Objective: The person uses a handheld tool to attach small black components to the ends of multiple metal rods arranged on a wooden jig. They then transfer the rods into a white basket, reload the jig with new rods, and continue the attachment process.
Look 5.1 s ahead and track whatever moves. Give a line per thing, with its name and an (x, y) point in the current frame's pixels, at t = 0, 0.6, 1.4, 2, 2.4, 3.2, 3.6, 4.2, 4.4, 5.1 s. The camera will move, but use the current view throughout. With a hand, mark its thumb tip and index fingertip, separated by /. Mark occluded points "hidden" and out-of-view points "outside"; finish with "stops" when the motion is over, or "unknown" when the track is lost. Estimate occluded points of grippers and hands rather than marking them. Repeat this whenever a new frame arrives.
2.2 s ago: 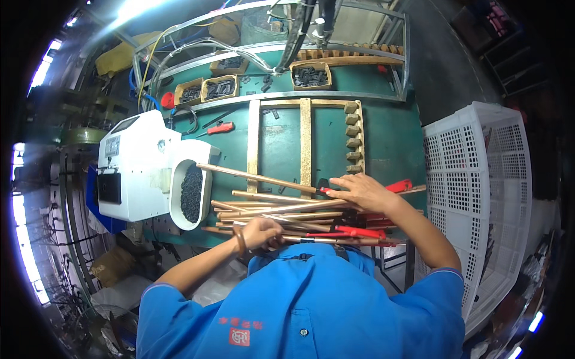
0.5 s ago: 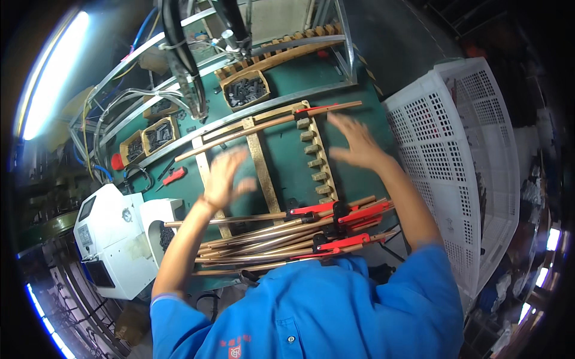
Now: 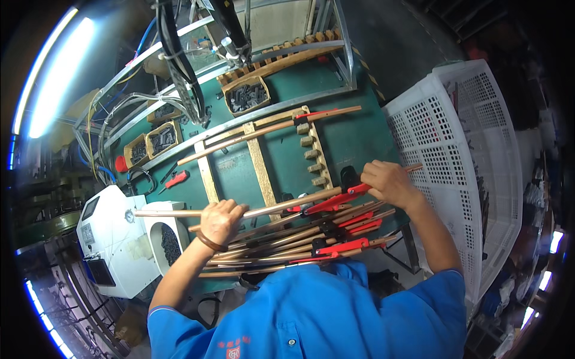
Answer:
copper rod with red lever: (279, 207) (269, 145) stops
copper rod with red lever: hidden (291, 148) (292, 143) (279, 158) stops
copper rod with red lever: hidden (279, 184) (279, 184) (279, 184) (281, 183) (282, 170) stops
left hand: (241, 216)/(245, 209) (252, 157)/(257, 151) (258, 151)/(259, 144) (231, 182)/(232, 169) (239, 199)/(240, 188) (240, 186)/(239, 179) (263, 244)/(259, 226) (257, 214)/(254, 211) (257, 211)/(253, 200) (258, 203)/(257, 198)
right hand: (367, 191)/(368, 182) (364, 137)/(360, 127) (360, 135)/(361, 123) (314, 153)/(322, 142) (339, 177)/(338, 164) (332, 161)/(337, 153) (346, 221)/(341, 196) (346, 181)/(343, 171) (347, 193)/(345, 183) (343, 183)/(341, 172)

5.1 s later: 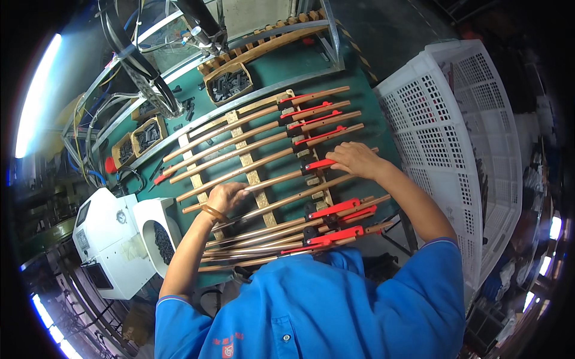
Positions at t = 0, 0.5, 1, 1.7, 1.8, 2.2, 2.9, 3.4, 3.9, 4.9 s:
bare copper rod: (287, 200) (285, 200) (263, 176) (261, 67) (259, 68) (257, 67) (243, 73) stops
copper rod with red lever: hidden hidden hidden hidden hidden hidden (296, 221) (282, 198) (279, 187) (280, 184)
copper rod with red lever: hidden hidden hidden hidden hidden hidden hidden (288, 224) (288, 224) (284, 202)
left hand: (247, 192)/(246, 187) (247, 197)/(245, 181) (203, 169)/(194, 143) (219, 167)/(215, 157) (220, 168)/(217, 158) (223, 172)/(221, 161) (261, 237)/(259, 224) (261, 209)/(261, 201) (256, 214)/(255, 201) (242, 220)/(239, 211)
right hand: (334, 168)/(331, 157) (334, 170)/(334, 160) (368, 136)/(363, 131) (316, 58)/(306, 54) (308, 58)/(299, 55) (309, 59)/(299, 49) (345, 214)/(341, 202) (353, 182)/(350, 171) (349, 167)/(342, 153) (341, 191)/(335, 182)

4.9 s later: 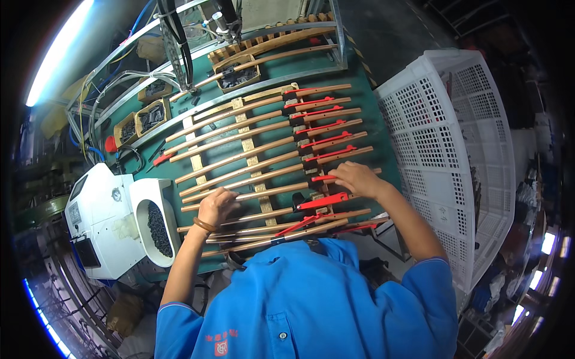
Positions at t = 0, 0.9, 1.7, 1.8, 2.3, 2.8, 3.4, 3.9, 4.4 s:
copper rod with red lever: (274, 214) (279, 206) (282, 200) stops
copper rod with red lever: (280, 227) (280, 227) (275, 224) (275, 221) (283, 219) (288, 212) stops
copper rod with red lever: (289, 237) (289, 237) (289, 237) (289, 237) (289, 237) (289, 237) (267, 255) (289, 234) (296, 232)
left hand: (237, 206)/(235, 197) (246, 217)/(250, 207) (244, 234)/(242, 227) (244, 231)/(242, 225) (251, 232)/(249, 225) (261, 226)/(259, 217) (238, 247)/(238, 240) (267, 229)/(269, 226) (276, 238)/(276, 233)
right hand: (337, 182)/(331, 173) (351, 195)/(348, 186) (339, 217)/(338, 206) (342, 213)/(340, 202) (348, 209)/(343, 201) (351, 200)/(347, 189) (336, 229)/(332, 222) (369, 209)/(368, 204) (365, 207)/(364, 200)

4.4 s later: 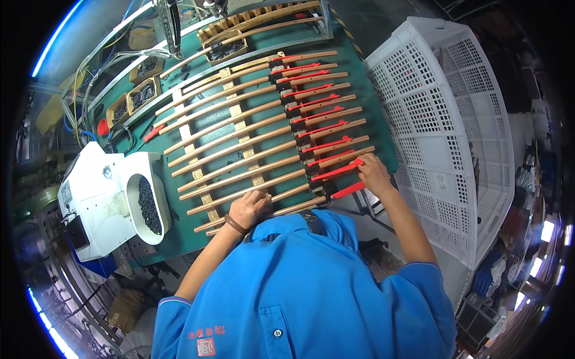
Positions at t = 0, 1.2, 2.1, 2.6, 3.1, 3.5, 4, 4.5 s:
copper rod with red lever: (292, 208) (281, 212) stops
left hand: (267, 205)/(267, 200) (235, 226)/(238, 216) (199, 111)/(180, 96) (204, 104)/(190, 92) (152, 106)/(148, 101) (147, 102)/(142, 93) (150, 97)/(147, 92) (151, 101)/(148, 92)
right hand: (359, 174)/(358, 166) (340, 191)/(337, 181) (270, 83)/(274, 60) (278, 83)/(278, 63) (187, 81)/(189, 81) (159, 88)/(158, 83) (152, 93)/(152, 89) (149, 99)/(146, 88)

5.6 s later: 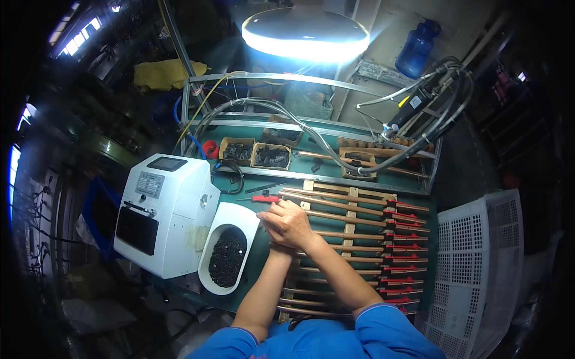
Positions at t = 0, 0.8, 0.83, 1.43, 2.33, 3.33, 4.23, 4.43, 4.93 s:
handful of small black plastic parts: (280, 232) (342, 285) (343, 284) (312, 246) (310, 240) (323, 234) (258, 164) (257, 153) (302, 201)
black electric screwdriver: (411, 106) (411, 106) (411, 106) (411, 106) (408, 109) (414, 169) (415, 154) stops
left hand: (273, 205)/(286, 205) (338, 258)/(357, 256) (339, 259)/(356, 257) (307, 230)/(317, 232) (310, 227)/(316, 222) (327, 220)/(329, 216) (267, 158)/(266, 155) (268, 144)/(261, 147) (294, 185)/(307, 183)
right hand: (267, 222)/(262, 215) (335, 284)/(335, 274) (336, 288)/(335, 277) (397, 207)/(396, 203) (387, 108)/(393, 101) (395, 158)/(401, 146) (394, 157)/(399, 146) (391, 158)/(397, 148) (389, 161)/(396, 150)

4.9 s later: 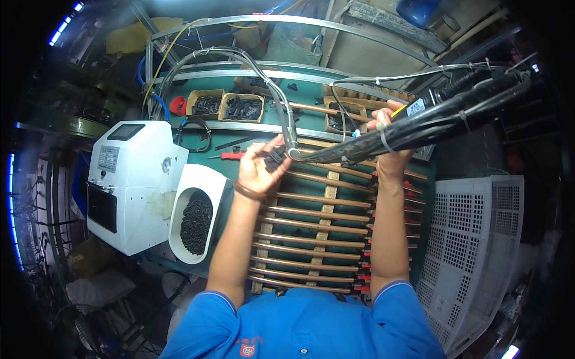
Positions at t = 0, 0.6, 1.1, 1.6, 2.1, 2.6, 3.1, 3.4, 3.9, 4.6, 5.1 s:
handful of small black plastic parts: (272, 160) (294, 181) (200, 112) (234, 151) (201, 112) hidden hidden hidden (273, 182) (321, 213) (325, 199)
black electric screwdriver: (413, 111) (407, 127) (417, 123) (418, 125) (420, 131) (429, 141) (427, 140) (428, 141) (422, 135) (410, 75) (410, 75)
left hand: (262, 142)/(278, 138) (295, 169)/(301, 159) (198, 100)/(199, 105) (223, 135)/(235, 132) (205, 97)/(205, 99) (204, 108)/(200, 104) (216, 97)/(212, 98) (252, 82)/(249, 86) (273, 168)/(287, 161) (333, 212)/(330, 204) (332, 198)/(333, 192)
right hand: (380, 117)/(390, 104) (381, 120)/(391, 108) (386, 122)/(392, 109) (387, 123)/(393, 110) (390, 130)/(396, 117) (396, 135)/(406, 118) (393, 134)/(403, 118) (394, 135)/(405, 120) (394, 134)/(403, 116) (336, 210)/(336, 202) (339, 203)/(347, 196)

